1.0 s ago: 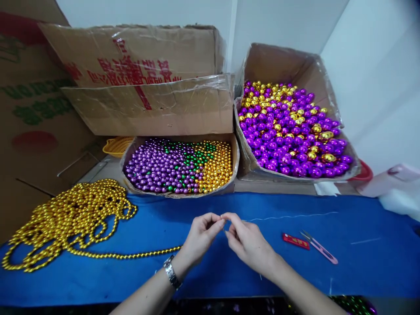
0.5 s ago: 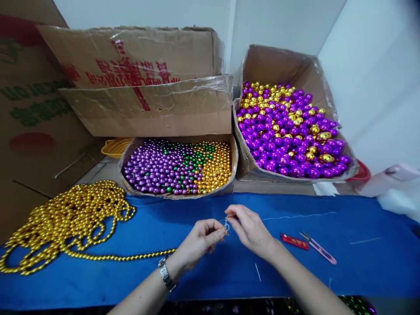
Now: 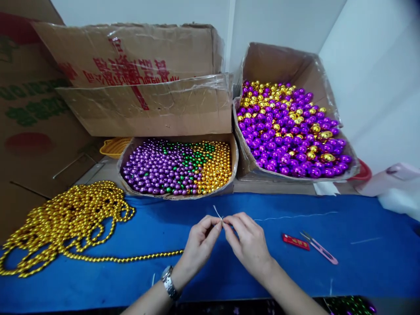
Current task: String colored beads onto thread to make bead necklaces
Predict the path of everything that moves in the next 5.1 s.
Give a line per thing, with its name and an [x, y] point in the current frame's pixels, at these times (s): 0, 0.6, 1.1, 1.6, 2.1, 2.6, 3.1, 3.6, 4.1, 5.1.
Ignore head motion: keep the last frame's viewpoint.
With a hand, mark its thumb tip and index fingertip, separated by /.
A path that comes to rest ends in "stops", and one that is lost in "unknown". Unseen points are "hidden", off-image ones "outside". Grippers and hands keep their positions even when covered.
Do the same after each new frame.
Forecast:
long gold bead strand: [79, 225] [74, 227] [68, 228] [71, 228] [80, 225] [116, 222] [114, 223] [94, 227] [95, 224] [73, 222]
short gold bead strand: hidden hidden hidden hidden [216, 234] [212, 265] [210, 270] [211, 277] [211, 273] [219, 216]
thin white thread: [220, 218] [230, 217] [218, 219] [226, 230] hidden hidden hidden hidden hidden hidden
left hand: [221, 225]/[225, 227] [221, 221]/[221, 230] [213, 231]/[216, 235] [214, 236]/[217, 238] [189, 244]/[192, 244] [158, 277]/[164, 274] [159, 279]/[164, 278] [152, 281]/[154, 284] [153, 273]/[153, 282] [182, 209]/[175, 217]
right hand: [227, 227]/[222, 225] [240, 208]/[238, 211] [226, 222]/[224, 210] [234, 227]/[222, 215] [249, 227]/[254, 234] [264, 262]/[273, 271] [265, 265]/[274, 273] [264, 274]/[274, 281] [262, 265]/[273, 273] [257, 208]/[255, 206]

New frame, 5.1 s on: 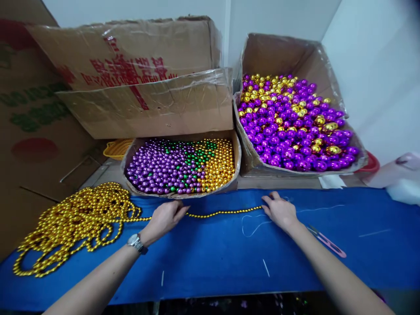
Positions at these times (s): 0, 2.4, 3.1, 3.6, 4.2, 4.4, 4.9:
long gold bead strand: [82, 223] [111, 211] stops
short gold bead strand: [224, 213] [308, 212] stops
pink thread snips: [327, 242] [252, 211] [276, 211] outside outside [386, 312] [361, 302]
thin white thread: hidden [205, 212] [248, 204] [380, 252] [362, 276] [363, 275] [351, 266]
left hand: [187, 207]/[180, 215] [168, 205]/[163, 207] [212, 208]/[211, 203] [362, 251]/[357, 255] [358, 275]/[354, 282] [362, 279]/[357, 284] [345, 258]/[341, 264]
right hand: [262, 203]/[260, 202] [251, 211]/[251, 203] [268, 209]/[268, 210] outside/[406, 244] [391, 310]/[376, 297] [378, 304]/[365, 294] [357, 287]/[354, 282]

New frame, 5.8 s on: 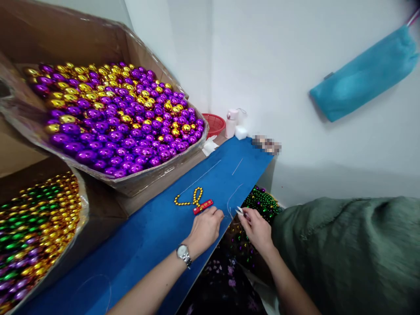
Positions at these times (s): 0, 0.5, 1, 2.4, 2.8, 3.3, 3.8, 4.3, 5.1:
pink thread snips: [243, 214] [235, 221] [238, 216] [222, 201] stops
long beading needle: [237, 166] [237, 166] [237, 166] hidden hidden [137, 251] [141, 255] [143, 255] [136, 269]
thin white thread: [228, 210] [229, 210] [229, 210] hidden [89, 266] [97, 279] [94, 284] [97, 283] [98, 288]
right hand: [241, 217]/[240, 213] [234, 222]/[234, 217] [237, 217]/[236, 214] [227, 179]/[228, 173] [231, 177]/[231, 176] [135, 262]/[117, 263] [134, 266]/[115, 268] [137, 264]/[120, 266] [130, 281]/[111, 283]

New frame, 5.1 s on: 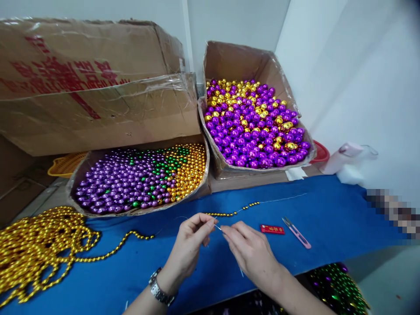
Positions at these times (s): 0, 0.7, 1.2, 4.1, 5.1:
long beading needle: [222, 231] [287, 148] [244, 154] [209, 202] [202, 199]
thin white thread: [214, 226] [234, 195] [221, 235] [179, 226] [181, 226]
left hand: [216, 222]/[215, 225] [216, 209]/[213, 213] [215, 226]/[217, 231] unknown
right hand: [230, 238]/[219, 229] [273, 157]/[266, 165] [248, 179]/[244, 181] [218, 220]/[210, 216] [218, 215]/[209, 213]

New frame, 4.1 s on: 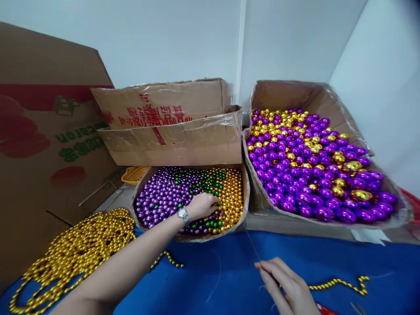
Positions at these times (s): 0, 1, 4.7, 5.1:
long beading needle: [253, 248] [245, 241] hidden [264, 234]
thin white thread: [219, 267] [222, 269] hidden [230, 263]
small green bead: hidden [229, 213] hidden [278, 254]
large gold bead: hidden hidden [300, 170] [245, 205]

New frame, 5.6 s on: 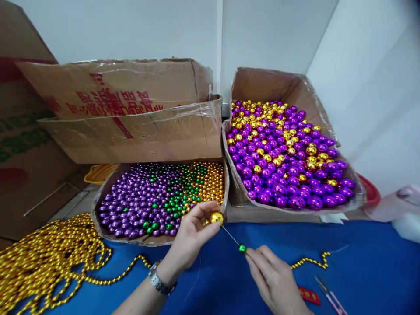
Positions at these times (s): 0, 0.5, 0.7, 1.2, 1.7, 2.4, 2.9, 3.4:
long beading needle: [232, 237] [230, 242] [229, 245] [231, 247] [229, 251] [227, 241] [217, 245] [219, 247]
small green bead: [242, 249] [240, 255] [239, 256] [241, 257] [239, 262] [240, 259] [233, 263] [234, 262]
large gold bead: [217, 219] [216, 229] [214, 232] [216, 236] [217, 239] [231, 248] [221, 250] [222, 251]
small purple bead: hidden hidden hidden hidden hidden hidden [201, 224] [207, 235]
left hand: [220, 222]/[216, 204] [221, 235]/[213, 213] [221, 238]/[213, 216] [222, 244]/[213, 218] [222, 247]/[216, 221] [165, 213]/[170, 216] [199, 222]/[202, 218] [210, 237]/[210, 229]
right hand: [253, 262]/[242, 256] [249, 266]/[239, 260] [248, 269]/[238, 258] [250, 270]/[239, 261] [248, 275]/[237, 267] [248, 276]/[240, 265] [243, 276]/[233, 275] [245, 274]/[235, 269]

